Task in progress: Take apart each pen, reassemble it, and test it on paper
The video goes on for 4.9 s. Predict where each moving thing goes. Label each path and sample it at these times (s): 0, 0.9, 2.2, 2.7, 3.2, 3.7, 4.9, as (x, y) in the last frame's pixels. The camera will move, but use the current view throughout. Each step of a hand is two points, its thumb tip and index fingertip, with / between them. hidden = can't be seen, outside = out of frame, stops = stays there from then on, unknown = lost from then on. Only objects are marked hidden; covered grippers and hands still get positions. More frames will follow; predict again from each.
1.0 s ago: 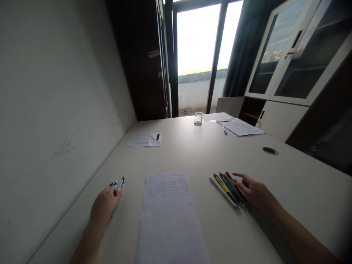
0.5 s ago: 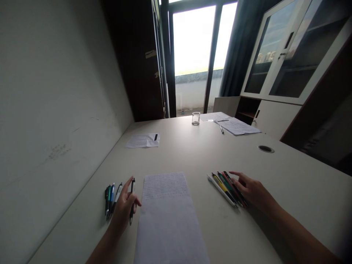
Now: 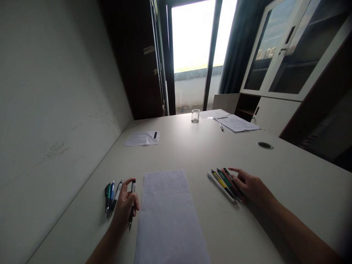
white click pen barrel: (133, 201) (130, 201) (130, 200) (129, 201) (127, 200) (126, 197) (143, 195)
silver pen tip cone: (130, 227) (134, 224) (135, 221) (135, 222) (133, 220) (134, 218) (162, 198)
black rubber pen grip: (131, 218) (132, 215) (133, 212) (132, 213) (131, 211) (131, 211) (156, 196)
left hand: (137, 192)/(135, 181) (133, 188)/(131, 182) (133, 188)/(130, 181) (132, 187)/(128, 181) (129, 187)/(124, 179) (129, 187)/(121, 178) (144, 191)/(138, 190)

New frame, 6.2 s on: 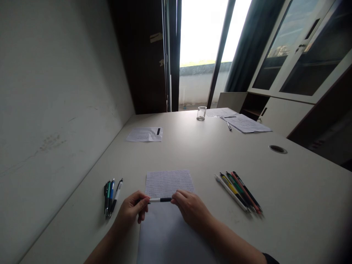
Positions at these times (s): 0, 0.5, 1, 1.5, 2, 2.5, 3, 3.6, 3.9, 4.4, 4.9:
white click pen barrel: (155, 200) (155, 200) (153, 207) stops
left hand: (149, 199)/(149, 203) (150, 202)/(152, 204) (154, 211)/(160, 205) stops
right hand: (172, 198)/(175, 206) (172, 199)/(173, 204) (169, 206)/(172, 208) stops

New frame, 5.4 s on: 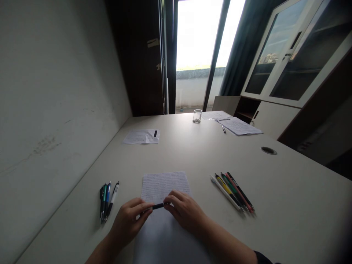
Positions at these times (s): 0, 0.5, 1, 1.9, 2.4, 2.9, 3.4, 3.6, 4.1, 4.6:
white click pen barrel: (150, 209) (150, 209) (149, 208) (148, 206) (136, 192) (134, 192) (133, 193) (133, 193) (141, 202) (143, 203)
silver pen tip cone: hidden hidden (166, 202) (167, 198) (160, 209) (148, 214) stops
thin pen ink refill: hidden hidden hidden (161, 199) (142, 182) (141, 182) (140, 181) (141, 181) (151, 194) (152, 197)
black rubber pen grip: (158, 206) (158, 206) (157, 204) (145, 194) (138, 189) (137, 189) (136, 188) (137, 189) (146, 199) (148, 200)
right hand: (166, 207)/(165, 206) (166, 206)/(165, 205) (166, 205)/(165, 203) (168, 202)/(166, 200) (161, 209)/(159, 209) (152, 213)/(151, 216) (149, 216)/(146, 213) (151, 213)/(149, 210) (156, 194)/(154, 192) (156, 194)/(156, 196)

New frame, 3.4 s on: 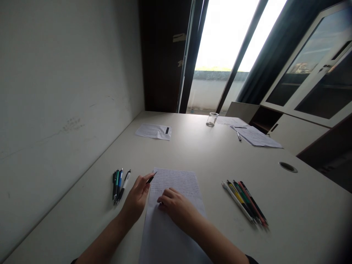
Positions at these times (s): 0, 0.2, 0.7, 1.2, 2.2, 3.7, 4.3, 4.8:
white click pen barrel: (147, 183) (148, 183) (155, 193) (156, 194) (155, 190) (155, 195) stops
small metal pen spring: hidden hidden (166, 187) (167, 189) (173, 180) (165, 207) stops
thin pen ink refill: (155, 173) (156, 174) (165, 188) (166, 190) (165, 184) (166, 190) (167, 194) (169, 191)
black rubber pen grip: (150, 179) (151, 180) (159, 191) (160, 192) (158, 188) (160, 193) stops
left hand: (149, 185)/(154, 176) (149, 186)/(155, 177) (156, 196)/(160, 191) (156, 198)/(162, 193) (154, 194)/(163, 187) (156, 197)/(161, 194) (158, 201)/(164, 198) (157, 200)/(163, 197)
right hand: (160, 208)/(157, 204) (162, 205)/(160, 202) (169, 188)/(167, 186) (169, 189)/(169, 190) (178, 180)/(178, 183) (172, 193)/(170, 190) (171, 195)/(170, 197) (175, 191)/(174, 193)

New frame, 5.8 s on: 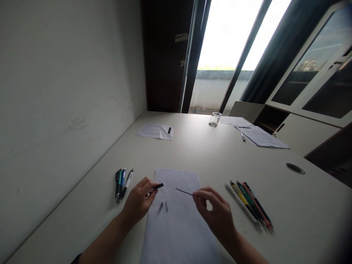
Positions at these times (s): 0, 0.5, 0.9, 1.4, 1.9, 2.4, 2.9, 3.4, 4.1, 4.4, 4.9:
white click pen barrel: (153, 188) (155, 191) (163, 200) (170, 201) (182, 196) (188, 191) (188, 190) (187, 192) (175, 201) (173, 204) (171, 195)
thin pen ink refill: (185, 192) (175, 209) (175, 213) stops
black rubber pen grip: (159, 186) (162, 188) (170, 199) (181, 201) (182, 205) (184, 200) (184, 200) (182, 200) (183, 206) (183, 206) (185, 198)
left hand: (156, 191)/(160, 188) (158, 193)/(163, 189) (165, 202)/(167, 200) (165, 205)/(169, 200) (163, 200)/(166, 188) (162, 199)/(167, 192) (163, 198)/(168, 195) (163, 200)/(168, 197) (165, 204)/(167, 192) (165, 207)/(168, 200) (160, 197)/(162, 194)
right hand: (196, 199)/(194, 198) (182, 224)/(183, 233) (184, 212)/(177, 204) (186, 204)/(182, 200) (182, 208)/(180, 207) (183, 204)/(181, 204) (183, 204)/(182, 204) (182, 205)/(179, 202) (186, 207)/(185, 209) (187, 207)/(186, 209) (188, 202)/(187, 200)

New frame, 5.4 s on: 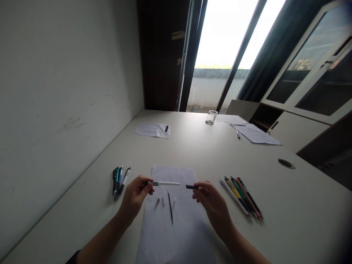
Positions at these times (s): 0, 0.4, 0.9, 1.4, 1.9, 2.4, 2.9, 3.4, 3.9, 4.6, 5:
white click pen barrel: (166, 183) (163, 181) (163, 182) (163, 182) (166, 183) (172, 195) (184, 187) (198, 197) (192, 207) (194, 213) (194, 213)
black rubber pen grip: (191, 187) (191, 193) (183, 200) (183, 201) stops
left hand: (151, 185)/(152, 183) (150, 183)/(151, 181) (150, 184)/(151, 181) (150, 184)/(151, 181) (151, 186)/(152, 182) (160, 196)/(160, 191) (155, 187)/(156, 186) (153, 184)/(155, 184) (155, 187)/(158, 186) (154, 187)/(158, 186) (154, 191)/(160, 182)
right hand: (196, 192)/(195, 187) (197, 194)/(193, 190) (187, 202)/(182, 199) (187, 204)/(181, 199) (188, 201)/(184, 195) (189, 201)/(185, 196) (203, 198)/(201, 194) (213, 216)/(206, 213) (202, 229)/(203, 237) (214, 219)/(209, 220) (211, 211)/(205, 208)

